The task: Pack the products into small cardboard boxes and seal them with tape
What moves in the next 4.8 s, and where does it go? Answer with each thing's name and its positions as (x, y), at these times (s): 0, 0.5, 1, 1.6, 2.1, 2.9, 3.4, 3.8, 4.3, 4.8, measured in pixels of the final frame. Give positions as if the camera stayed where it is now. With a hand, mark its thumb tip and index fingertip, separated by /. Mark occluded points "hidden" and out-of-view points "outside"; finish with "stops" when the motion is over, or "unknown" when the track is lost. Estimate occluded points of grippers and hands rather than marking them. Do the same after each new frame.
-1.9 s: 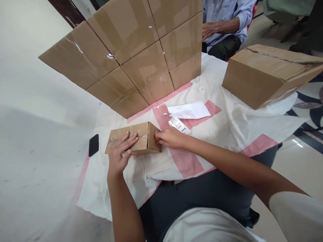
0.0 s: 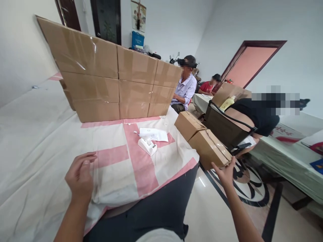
small taped cardboard box: (211, 149) (191, 128) (176, 111) stops
white tape dispenser: (147, 146) (147, 146) (147, 146) (142, 148) (137, 150) (142, 144) (144, 144) stops
left hand: (89, 161)/(96, 161) (94, 160)/(101, 160) (92, 159)/(91, 157) (44, 166)/(53, 167) (51, 166)/(59, 169) (70, 167)/(75, 165) (91, 161)/(93, 160) (144, 143)/(147, 138) (144, 138)/(147, 136) (142, 137)/(144, 134)

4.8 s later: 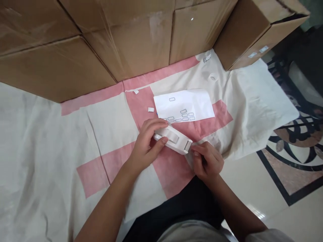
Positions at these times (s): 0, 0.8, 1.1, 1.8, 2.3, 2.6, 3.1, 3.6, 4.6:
white tape dispenser: (173, 139) (174, 139) (173, 139) (172, 139) (171, 139) (171, 138) (169, 140) (169, 140) (164, 139)
left hand: (167, 137)/(169, 127) (168, 138)/(168, 126) (166, 137)/(167, 128) (164, 135)/(166, 127) (161, 134)/(163, 127) (160, 134)/(162, 127) (168, 138)/(168, 128) (169, 137)/(167, 142) (157, 135)/(165, 136)
right hand: (196, 153)/(190, 150) (197, 135)/(192, 139) (179, 101)/(177, 109) (184, 139)/(178, 134) (183, 139)/(177, 135) (181, 138)/(175, 137) (181, 136)/(173, 138) (178, 137)/(169, 139) (176, 135)/(170, 139)

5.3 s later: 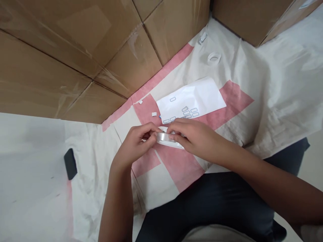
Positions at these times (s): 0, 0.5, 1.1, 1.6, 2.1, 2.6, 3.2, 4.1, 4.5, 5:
white tape dispenser: (169, 138) (168, 138) (169, 138) (169, 139) (165, 140) (166, 139) (166, 140) (164, 150) (169, 152) (168, 147)
left hand: (154, 136)/(161, 137) (154, 132)/(159, 134) (156, 132)/(153, 141) (151, 133)/(149, 143) (152, 139)/(154, 147) (154, 140)/(157, 150) (151, 145)/(151, 156) (147, 147)/(152, 149) (158, 146)/(155, 152) (151, 145)/(153, 145)
right hand: (171, 134)/(170, 139) (172, 134)/(171, 139) (173, 134)/(172, 140) (174, 136)/(173, 141) (162, 142)/(164, 139) (166, 140)/(167, 142) (168, 142)/(170, 143) (168, 143)/(175, 146) (167, 145)/(177, 147) (168, 145)/(178, 148)

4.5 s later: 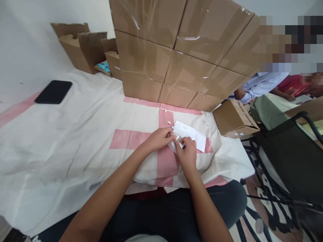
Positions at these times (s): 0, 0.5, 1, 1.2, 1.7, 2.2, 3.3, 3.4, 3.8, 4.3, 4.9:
white tape dispenser: (177, 143) (176, 141) (172, 141) (172, 141) (170, 142) (172, 142) stops
left hand: (176, 137)/(169, 139) (168, 134)/(167, 135) (153, 125)/(152, 128) (157, 124)/(153, 128) (166, 125)/(161, 132) (136, 112)/(123, 117) (142, 126)/(143, 131) (146, 128)/(147, 133) (143, 131)/(142, 132) unknown
right hand: (176, 140)/(179, 145) (176, 141)/(180, 145) (176, 142)/(179, 144) (176, 142)/(179, 139) (177, 141)/(175, 138) (177, 142)/(176, 136) (178, 143)/(176, 139) (178, 143)/(176, 139) (177, 144)/(175, 138) (181, 145)/(180, 135) (188, 145)/(188, 134)

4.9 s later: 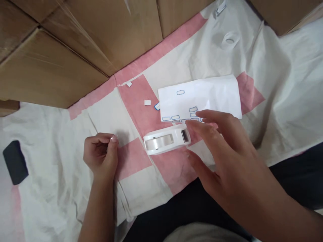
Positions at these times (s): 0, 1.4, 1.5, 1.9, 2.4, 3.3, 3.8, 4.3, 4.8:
left hand: (116, 137)/(108, 142) (156, 148)/(156, 146) (155, 149)/(154, 147) (153, 149)/(155, 152) (154, 149)/(149, 152) (152, 149)/(155, 151) (154, 148)/(153, 148) (151, 148)/(156, 152) (153, 148)/(156, 149)
right hand: (195, 148)/(182, 125) (170, 143)/(160, 141) (170, 143)/(160, 141) (170, 143)/(161, 142) (169, 144)/(162, 140) (169, 144)/(162, 143) (171, 144)/(162, 143) (171, 144)/(163, 144) (172, 143)/(164, 141)

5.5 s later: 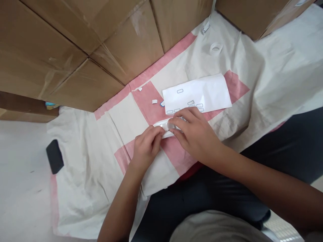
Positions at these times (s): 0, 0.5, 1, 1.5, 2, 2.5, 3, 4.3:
left hand: (161, 133)/(163, 133) (159, 135)/(161, 137) (161, 134)/(161, 132) (160, 131)/(161, 133) (162, 131)/(159, 127) (161, 131)/(160, 132) stops

